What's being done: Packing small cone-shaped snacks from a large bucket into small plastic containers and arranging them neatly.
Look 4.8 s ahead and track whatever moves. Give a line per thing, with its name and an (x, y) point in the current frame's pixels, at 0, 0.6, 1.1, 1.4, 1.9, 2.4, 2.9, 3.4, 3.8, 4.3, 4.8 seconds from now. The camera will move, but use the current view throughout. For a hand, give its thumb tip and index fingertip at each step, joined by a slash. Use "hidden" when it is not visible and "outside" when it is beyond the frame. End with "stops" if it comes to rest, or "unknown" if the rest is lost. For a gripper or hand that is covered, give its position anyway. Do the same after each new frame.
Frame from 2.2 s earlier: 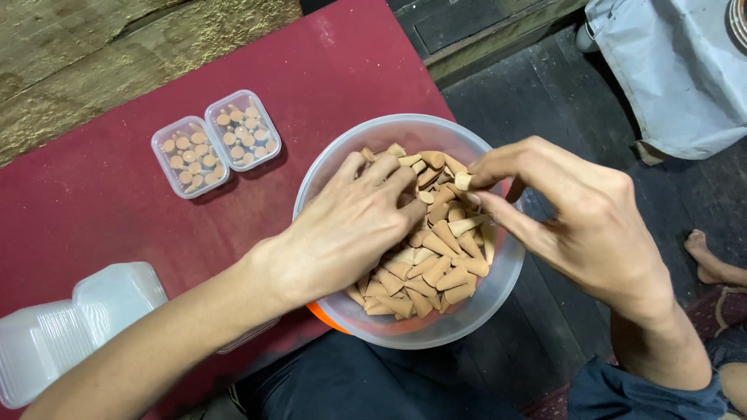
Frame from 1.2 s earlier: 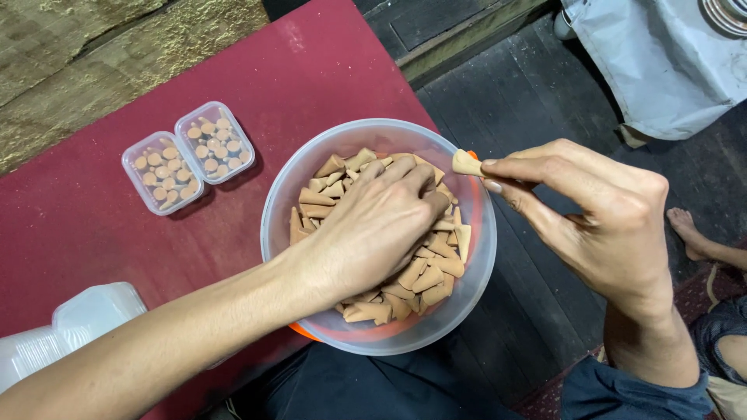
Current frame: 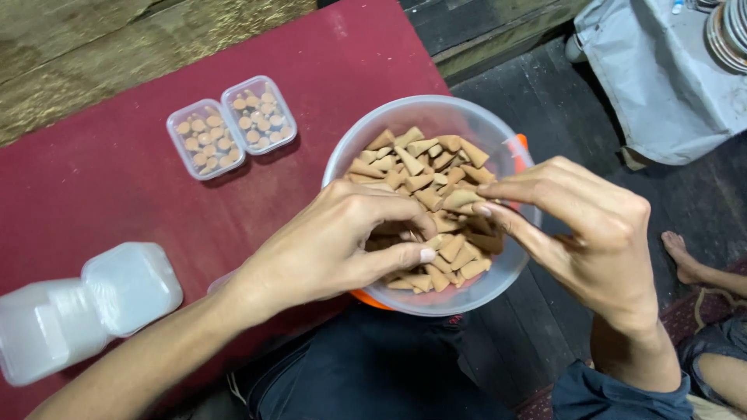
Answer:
small clear plastic container: (221, 283) (221, 283) (221, 283) (221, 283) (218, 300) (229, 296) (245, 296) stops
clear plastic lid: (132, 287) (132, 287) (132, 287) (132, 287) (132, 287) (132, 287) (132, 287) (161, 280) (92, 300) (91, 295) (114, 286)
tan cone snack: (462, 201) (305, 351) (244, 282) (238, 278) stops
tan cone snack: (430, 243) (215, 325) (232, 288) (226, 288) (216, 288) (224, 284) stops
left hand: (434, 252)/(430, 251) (191, 335)/(193, 324) (219, 293)/(220, 294) (220, 291)/(216, 294) (207, 301)/(198, 286) (220, 303)/(207, 279) (170, 327)/(151, 322) (150, 367)/(162, 321) (84, 400)/(110, 342) outside/(45, 405) outside
right hand: (479, 213)/(488, 189) (318, 391)/(313, 359) (241, 288)/(240, 290) (236, 285)/(242, 288) (230, 281)/(229, 278) (225, 280)/(227, 282) (188, 264)/(184, 254) (167, 253)/(167, 241) (95, 260)/(89, 254) (82, 258)/(84, 227) (114, 277)/(122, 241)

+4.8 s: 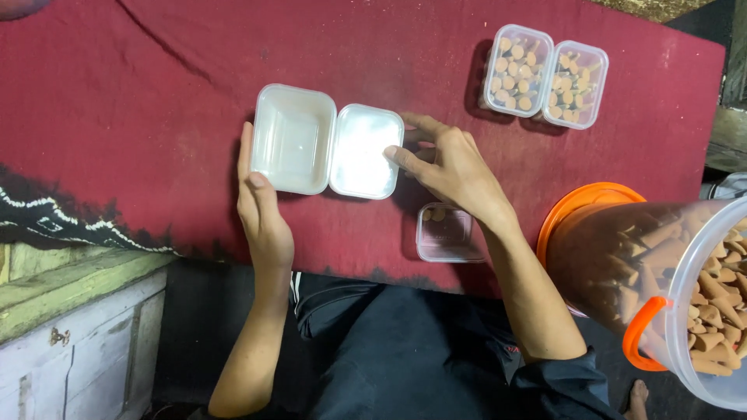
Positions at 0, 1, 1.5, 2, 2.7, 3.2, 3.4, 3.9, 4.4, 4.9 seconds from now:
left hand: (252, 175)/(244, 130) (421, 278)/(402, 240) (651, 276)/(643, 247) outside (720, 266)/(705, 267) (738, 243)/(738, 248) (730, 238)/(712, 241) (713, 230)/(688, 238) outside outside
right hand: (392, 150)/(401, 116) (492, 243)/(499, 193) (680, 370)/(732, 341) outside outside outside outside outside outside outside

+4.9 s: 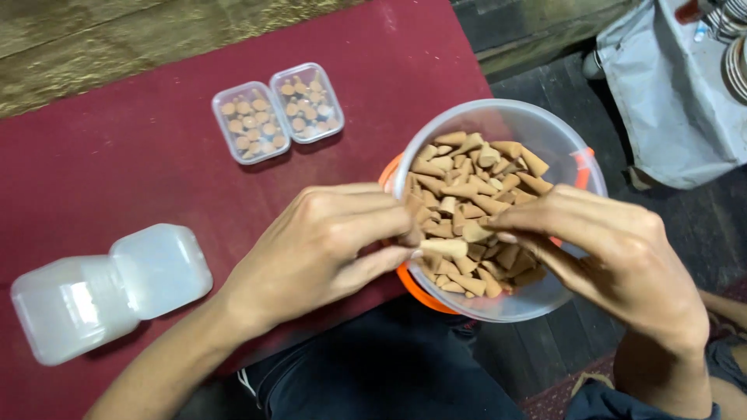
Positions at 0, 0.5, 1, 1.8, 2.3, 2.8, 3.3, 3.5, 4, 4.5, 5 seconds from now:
small clear plastic container: (282, 295) (282, 295) (286, 279) (281, 278) (282, 278) (275, 279) (273, 284) (274, 282) (278, 279) (287, 273) (285, 277)
tan cone snack: (444, 249) (231, 300) hidden hidden hidden (264, 268) (269, 266) (271, 265) (275, 263) (284, 256) (285, 258)
tan cone snack: (477, 231) (306, 342) hidden hidden hidden hidden hidden hidden (286, 254) (289, 251) (295, 253)
left hand: (421, 251)/(403, 250) (207, 310)/(203, 318) (271, 277)/(275, 270) (275, 262)/(272, 259) (273, 266)/(267, 269) (268, 277)/(257, 276) (263, 278)/(257, 281) (263, 274)/(258, 276) (262, 270)/(256, 259) (267, 275)/(268, 250) (278, 275)/(270, 243)
right hand: (514, 246)/(495, 219) (310, 377)/(301, 347) (298, 266)/(299, 269) (287, 261)/(276, 259) (283, 261)/(277, 259) (281, 264)/(272, 260) (277, 269)/(274, 262) (273, 264)/(276, 264) (284, 261)/(283, 254) (290, 256)/(291, 252) (296, 262)/(290, 252)

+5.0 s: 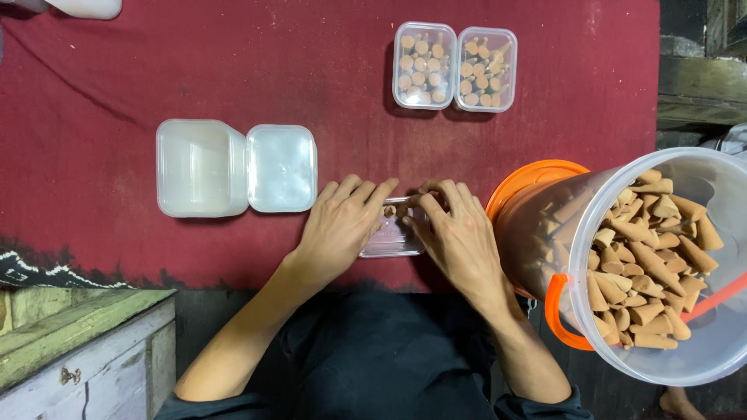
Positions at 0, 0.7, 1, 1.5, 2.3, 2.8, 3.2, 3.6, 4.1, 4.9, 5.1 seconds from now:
tan cone snack: hidden hidden hidden hidden hidden hidden outside outside (498, 281) (371, 236) (370, 232)
tan cone snack: hidden hidden hidden hidden hidden outside outside outside (616, 379) (384, 235) (383, 229)
left hand: (378, 223)/(390, 190) (424, 289)/(424, 237) (524, 332)/(519, 285) (671, 323)/(678, 283) (685, 218)/(706, 197) (668, 189)/(655, 194) (684, 230)/(708, 208) (696, 246)/(724, 219) (466, 283)/(475, 259) (367, 237)/(370, 232) (365, 235)/(368, 233)
right hand: (410, 220)/(413, 208) (447, 340)/(453, 305) (667, 346)/(699, 307) (698, 210)/(701, 208) (741, 269)/outside outside outside outside outside/(567, 366) (397, 232)/(397, 238) (396, 233)/(392, 233)

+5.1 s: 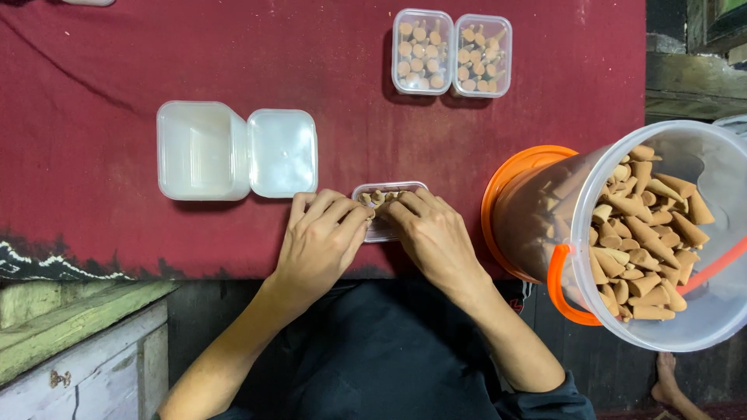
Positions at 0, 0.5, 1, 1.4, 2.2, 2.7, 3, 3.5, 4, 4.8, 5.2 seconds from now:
tan cone snack: (370, 213) hidden hidden hidden (394, 200) hidden hidden hidden hidden hidden hidden
tan cone snack: (383, 212) hidden hidden hidden (406, 198) hidden hidden hidden hidden hidden hidden
left hand: (364, 219)/(367, 217) (359, 216)/(363, 215) (357, 216)/(361, 213) (353, 217)/(358, 210) (407, 272)/(394, 265) (519, 302)/(520, 282) (636, 313)/(632, 287) (669, 227)/(676, 202) (621, 182)/(601, 184) (631, 192)/(622, 187) (619, 202)/(620, 203)
right hand: (395, 218)/(391, 218) (397, 225)/(390, 216) (399, 226)/(387, 213) (399, 225)/(387, 212) (573, 351)/(553, 319) (740, 228)/outside (693, 213)/(697, 208) (682, 220)/(677, 205) outside outside outside

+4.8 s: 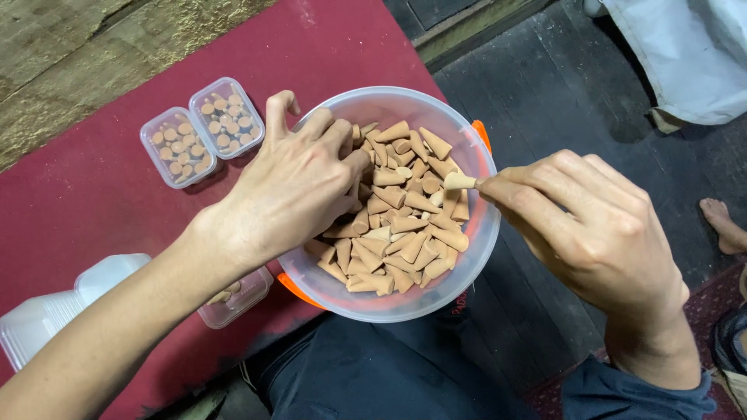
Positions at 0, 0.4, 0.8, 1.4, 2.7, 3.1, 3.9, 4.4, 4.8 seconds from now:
tan cone snack: (460, 182) (458, 184) (423, 204) (255, 304) hidden hidden hidden (233, 278) (228, 278)
tan cone snack: hidden hidden hidden (174, 307) hidden hidden (215, 287) stops
left hand: (349, 171)/(342, 171) (339, 189)/(347, 185) (331, 217)/(335, 207) (157, 314)/(157, 309) (214, 294)/(212, 276) (219, 293)/(217, 271) (214, 288)/(211, 289) (215, 289)/(212, 289) (189, 306)/(178, 300)
right hand: (493, 192)/(477, 180) (493, 195)/(481, 186) (458, 218)/(449, 202) (297, 312)/(294, 313) (264, 272)/(261, 275) (274, 274)/(260, 272) (259, 277)/(255, 279) (256, 278)/(249, 278) (241, 284)/(243, 286)

